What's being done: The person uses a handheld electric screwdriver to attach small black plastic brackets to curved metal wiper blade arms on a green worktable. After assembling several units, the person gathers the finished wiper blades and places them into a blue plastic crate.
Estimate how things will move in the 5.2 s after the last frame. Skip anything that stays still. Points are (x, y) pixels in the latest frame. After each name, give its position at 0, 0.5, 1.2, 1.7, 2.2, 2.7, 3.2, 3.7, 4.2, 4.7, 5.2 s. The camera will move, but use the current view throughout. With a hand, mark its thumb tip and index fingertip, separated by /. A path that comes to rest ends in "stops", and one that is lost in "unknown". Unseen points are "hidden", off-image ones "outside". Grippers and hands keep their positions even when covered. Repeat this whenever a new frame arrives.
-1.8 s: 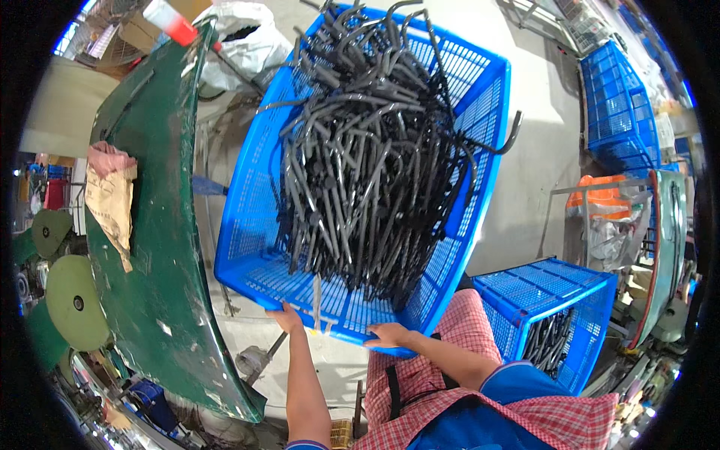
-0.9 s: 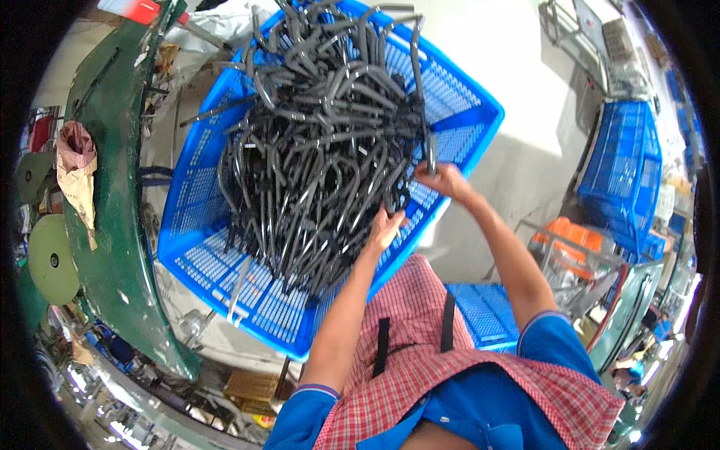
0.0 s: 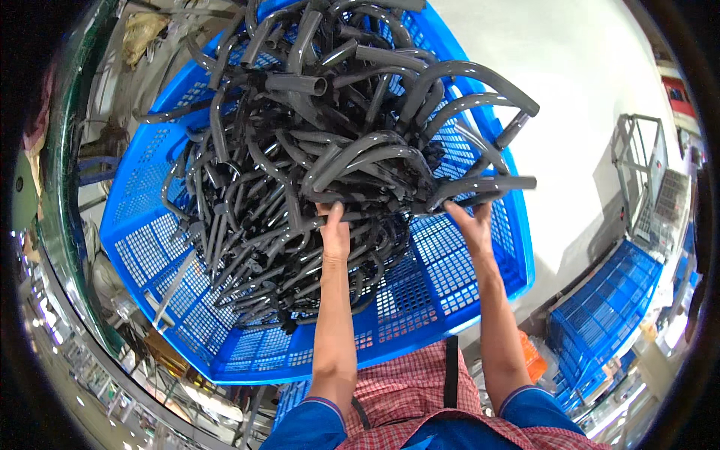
bundle of curved black metal arms: (394, 186) (396, 197) (403, 191) (413, 176) (413, 168) (445, 248) outside hidden hidden outside outside
left hand: (340, 203)/(325, 184) (316, 223)/(328, 191) (361, 166)/(390, 161) (342, 159)/(365, 160) (378, 148)/(404, 150) (486, 212)/(496, 223) outside unknown
right hand: (444, 213)/(475, 184) (427, 242)/(458, 177) (438, 254)/(461, 177) (445, 240)/(454, 152) (447, 244)/(450, 150) (425, 320)/(450, 257) outside/(382, 441) unknown

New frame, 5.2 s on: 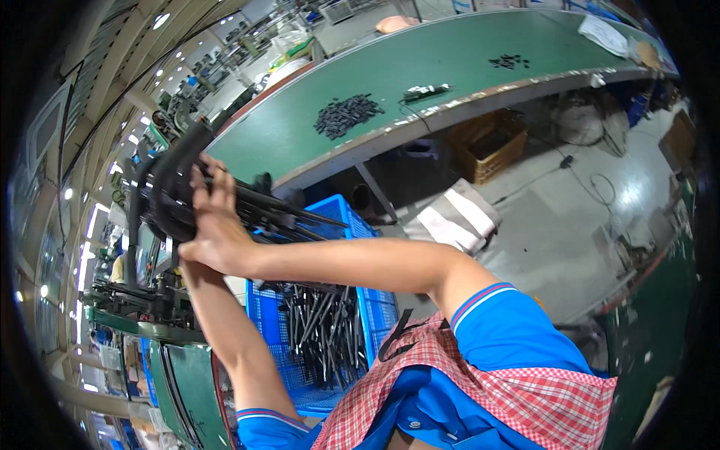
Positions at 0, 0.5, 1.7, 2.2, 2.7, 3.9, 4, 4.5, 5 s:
bundle of curved black metal arms: (219, 202) (287, 33) (403, 54) (403, 49) (404, 50) hidden hidden hidden hidden
corded electric screwdriver: (425, 92) (425, 92) (425, 92) (429, 92) (400, 116) hidden hidden hidden hidden
left hand: (179, 159)/(191, 136) outside (403, 76)/(409, 58) (416, 69)/(422, 53) (407, 84)/(413, 71) (488, 377)/(505, 380) (475, 380)/(498, 384) (494, 368)/(500, 360) outside
right hand: (185, 254)/(206, 169) (289, 22)/(299, 10) (449, 70)/(455, 76) (444, 99)/(439, 91) (408, 116)/(406, 113) (365, 386)/(365, 389) (344, 352)/(344, 353) (385, 440)/(386, 441) outside

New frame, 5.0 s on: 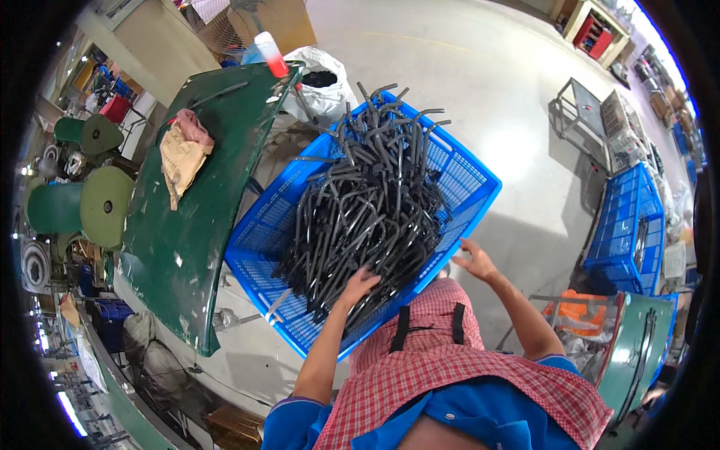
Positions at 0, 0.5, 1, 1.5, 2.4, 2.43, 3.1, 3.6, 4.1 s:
bundle of curved black metal arms: hidden (402, 160) (401, 151) (403, 151) (391, 170) (391, 169) (391, 125) outside outside
left hand: (379, 277)/(371, 265) (393, 167)/(377, 165) (399, 159)/(389, 157) (400, 166)/(390, 163) (387, 162)/(385, 155) (386, 162)/(384, 154) (365, 165)/(353, 139) outside unknown
right hand: (455, 260)/(464, 239) (422, 159)/(430, 155) (415, 152)/(414, 144) (416, 145)/(413, 135) (416, 183)/(413, 148) (415, 184)/(412, 149) (459, 196)/(410, 121) outside unknown

